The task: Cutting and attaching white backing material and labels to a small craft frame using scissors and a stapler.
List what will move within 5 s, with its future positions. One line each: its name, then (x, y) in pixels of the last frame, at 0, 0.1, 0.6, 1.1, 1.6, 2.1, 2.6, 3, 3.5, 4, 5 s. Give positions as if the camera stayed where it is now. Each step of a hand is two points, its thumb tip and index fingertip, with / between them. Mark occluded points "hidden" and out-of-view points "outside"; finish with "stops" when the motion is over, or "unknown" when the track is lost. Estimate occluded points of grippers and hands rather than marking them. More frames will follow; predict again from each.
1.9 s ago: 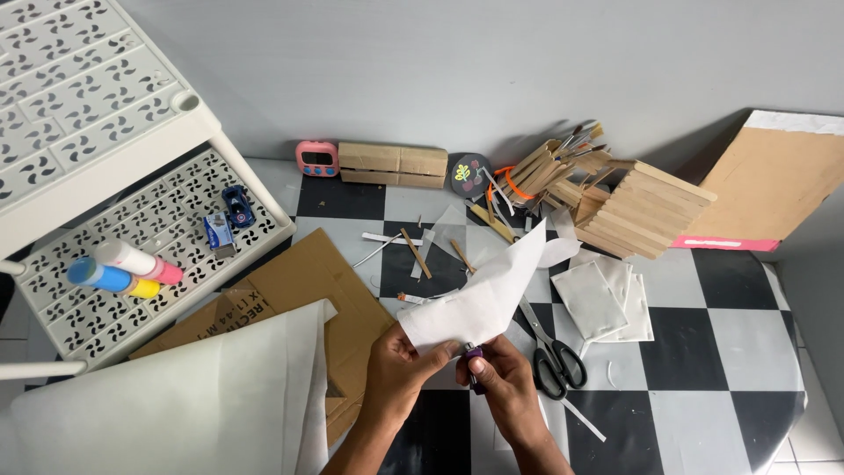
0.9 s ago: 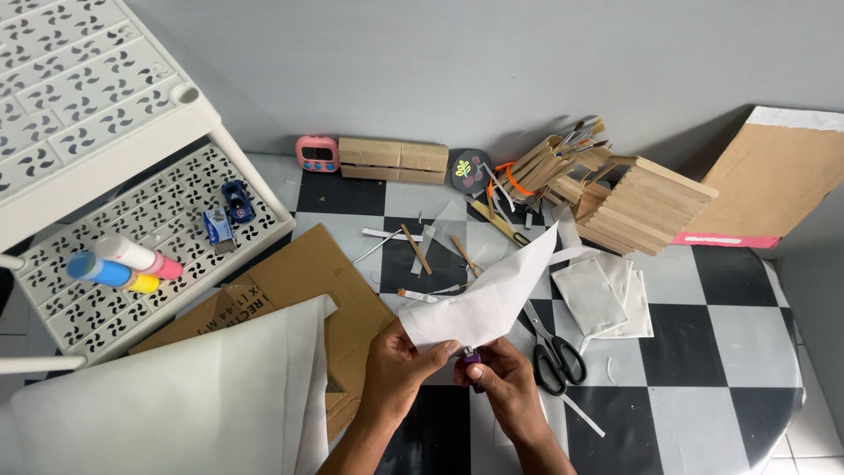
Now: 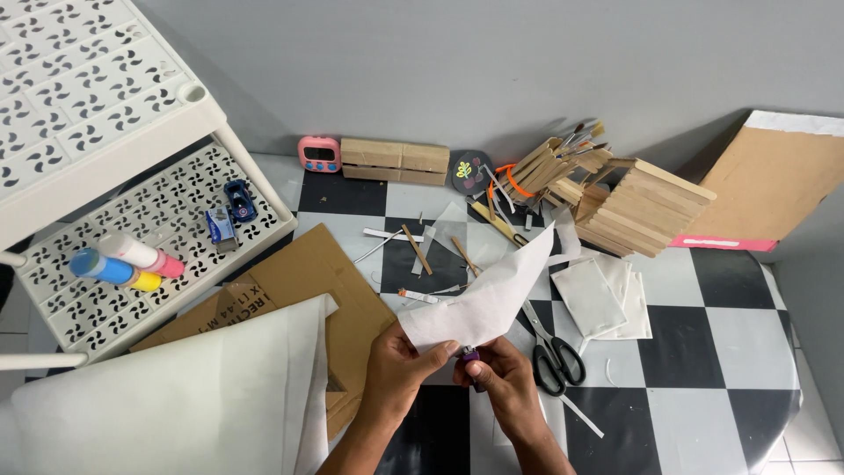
white backing sheet with printed label: (472, 307) (472, 307) (471, 310) (468, 302) (478, 290) (494, 307) (451, 313) (430, 292) (412, 283) (420, 281) (406, 269)
purple stapler: (471, 364) (471, 364) (469, 352) (469, 350) (483, 365) hidden hidden hidden (489, 357) stops
black-handled scissors: (550, 348) (550, 348) (550, 348) (550, 348) (550, 348) (550, 348) (550, 348) (550, 348) (545, 346) (549, 361) (480, 384)
left hand: (450, 352)/(443, 325) (450, 351)/(445, 325) (473, 366)/(463, 331) (454, 346)/(457, 337) (418, 348)/(429, 318) (406, 395)/(437, 346) (425, 359)/(429, 359) (411, 354)/(415, 341) (396, 335)/(399, 331) (406, 337)/(410, 326) (410, 330)/(412, 324)
right hand: (469, 364)/(463, 351) (469, 363)/(463, 351) (468, 359)/(462, 348) (463, 356)/(459, 343) (456, 371)/(474, 340) (496, 348)/(492, 318) (471, 341)/(498, 289) (458, 344)/(468, 302) (549, 382)/(556, 353) (561, 388)/(556, 363) (466, 440)/(479, 370)

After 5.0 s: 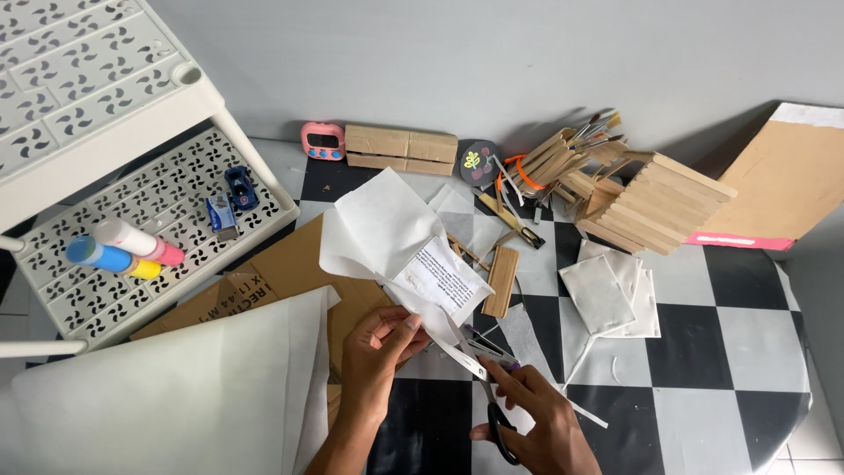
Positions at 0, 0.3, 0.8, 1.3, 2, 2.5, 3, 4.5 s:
white backing sheet with printed label: (411, 261) (420, 262) (421, 265) (424, 263) (430, 263) (435, 264) (436, 266) (443, 275)
black-handled scissors: (484, 380) (481, 379) (481, 380) (483, 379) (481, 379) (482, 379) (479, 376) (466, 380)
left hand: (414, 323)/(416, 317) (419, 326)/(421, 320) (418, 330)/(423, 322) (419, 331)/(423, 324) (423, 335)/(427, 326) (426, 338)/(430, 331) (430, 341)/(433, 334) (434, 344)/(438, 340)
right hand: (468, 435)/(482, 365) (465, 430)/(478, 360) (468, 423)/(476, 361) (471, 421)/(479, 364) (465, 422)/(475, 364) (469, 420)/(477, 363) (462, 417)/(474, 358) (444, 421)/(468, 369)

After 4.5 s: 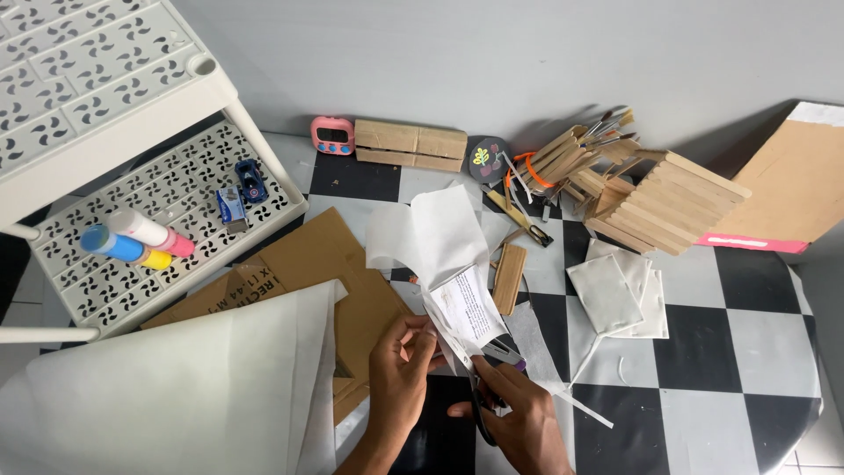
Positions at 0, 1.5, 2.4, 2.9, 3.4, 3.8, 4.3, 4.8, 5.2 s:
white backing sheet with printed label: (451, 273) (455, 281) (458, 283) (464, 291) (466, 297) (468, 304) (455, 321) (461, 321) (466, 320)
black-handled scissors: (473, 377) (474, 373) (473, 373) (475, 373) (477, 373) (483, 375) (522, 389) (545, 347) (572, 335)
left hand: (441, 341)/(445, 338) (448, 348)/(445, 348) (453, 354)/(450, 354) (458, 360)/(454, 360) (459, 365)/(452, 368) (444, 360)/(440, 360) (407, 335)/(404, 319) (418, 334)/(413, 315) (416, 325)/(414, 310)
right hand: (449, 419)/(474, 367) (452, 415)/(493, 375) (453, 416)/(499, 382) (452, 415)/(501, 384) (452, 415)/(501, 382) (463, 428)/(493, 384) (537, 444)/(503, 388) (493, 381)/(521, 325) (529, 342)/(540, 334)

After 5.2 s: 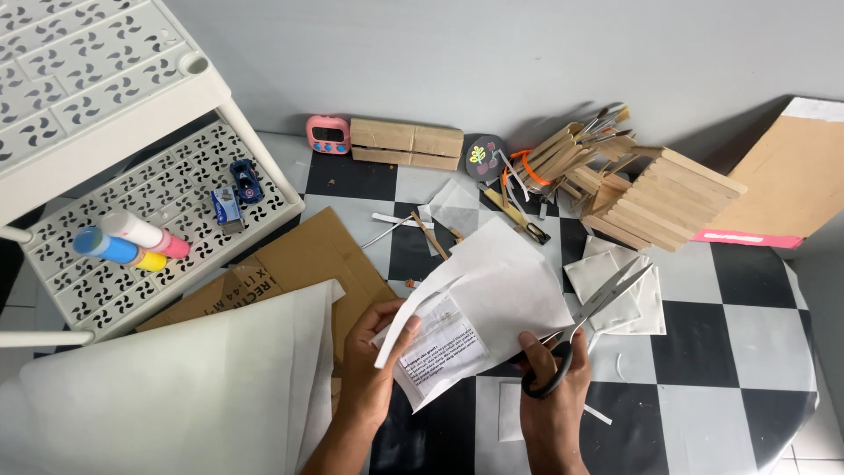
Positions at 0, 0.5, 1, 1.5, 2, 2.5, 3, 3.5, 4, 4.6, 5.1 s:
white backing sheet with printed label: (464, 319) (479, 294) (466, 302) (443, 300) (432, 307) (391, 286) (407, 285) (412, 287) (412, 280) (410, 292) (407, 284)
black-handled scissors: (570, 332) (570, 332) (541, 337) (537, 340) (551, 316) (519, 345) (517, 353) (536, 348) stops
left hand: (414, 325)/(412, 310) (474, 396)/(445, 306) (449, 344)/(452, 323) (455, 346)/(442, 316) (441, 349)/(413, 311) (413, 327)/(379, 292) (425, 326)/(407, 294) (429, 327)/(400, 288) (431, 321)/(405, 284) (428, 335)/(407, 294) (428, 327)/(408, 291)
right hand: (528, 340)/(538, 332) (533, 335)/(539, 333) (486, 361)/(508, 328) (472, 371)/(518, 328) (513, 325)/(536, 305) (510, 377)/(542, 355) (521, 385)/(522, 359) unknown

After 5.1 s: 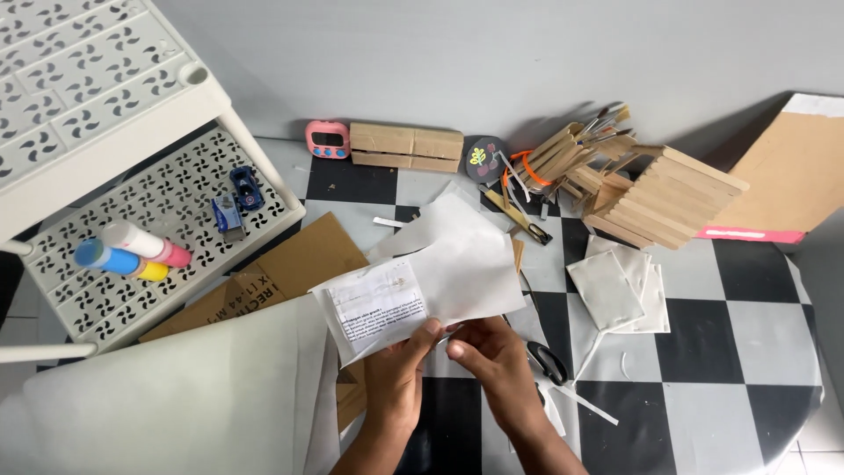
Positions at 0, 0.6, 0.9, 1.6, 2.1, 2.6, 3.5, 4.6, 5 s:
white backing sheet with printed label: (411, 288) (426, 295) (435, 295) (427, 290) (424, 288) (434, 294) (432, 296) (436, 304) (438, 308)
black-handled scissors: (545, 362) (545, 362) (545, 362) (531, 367) (557, 391) (503, 400) (492, 383) stops
left hand: (433, 331)/(412, 294) (441, 340)/(420, 304) (438, 339)/(415, 301) (434, 329)/(403, 296) (431, 326)/(392, 286) (444, 333)/(409, 295) (445, 340)/(424, 311) (450, 348)/(432, 314) (453, 349)/(435, 315)
right hand: (449, 349)/(450, 322) (512, 307)/(498, 323) (535, 305)/(507, 338) (531, 395)/(543, 365) (580, 437)/(552, 385) (507, 456)/(478, 388) (480, 421)/(467, 371) (491, 424)/(473, 373) (491, 425)/(472, 373)

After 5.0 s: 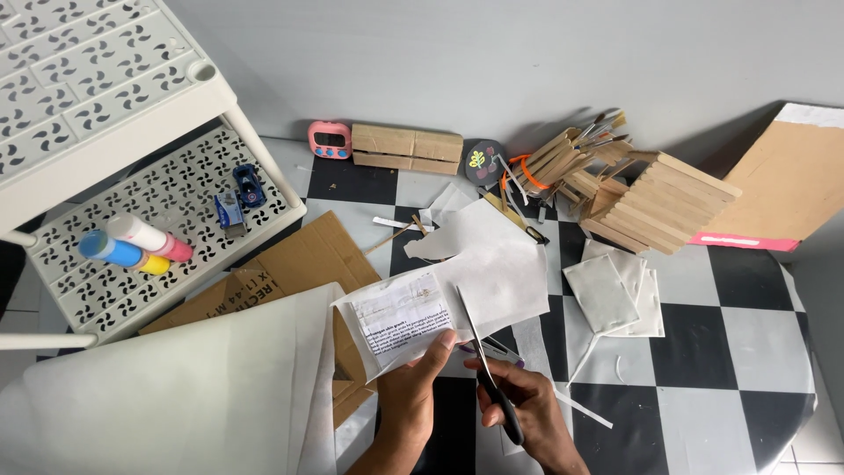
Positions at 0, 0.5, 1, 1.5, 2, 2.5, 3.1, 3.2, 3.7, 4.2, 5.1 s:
white backing sheet with printed label: (433, 303) (437, 304) (442, 308) (441, 312) (444, 316) (443, 318) (453, 328) (453, 333) (449, 337) (442, 363) (448, 376)
black-handled scissors: (485, 372) (489, 367) (490, 366) (491, 366) (492, 365) (493, 366) (505, 369) (506, 372) (503, 378) (507, 390) (504, 378)
left hand: (447, 344)/(430, 311) (454, 351)/(439, 318) (456, 356)/(437, 316) (459, 360)/(436, 319) (461, 361)/(441, 326) (461, 364)/(440, 325) (388, 328)/(426, 320) (371, 304)/(428, 316) (444, 307)/(449, 307) (448, 315)/(449, 312) (460, 333)/(458, 323)
right hand: (485, 419)/(467, 368) (485, 415)/(469, 359) (481, 413)/(469, 356) (484, 411)/(472, 356) (485, 414)/(475, 361) (485, 415)/(478, 361) (501, 416)/(485, 370) (507, 418)/(487, 373) (496, 427)/(485, 376) (509, 442)/(479, 379) (496, 429)/(480, 377)

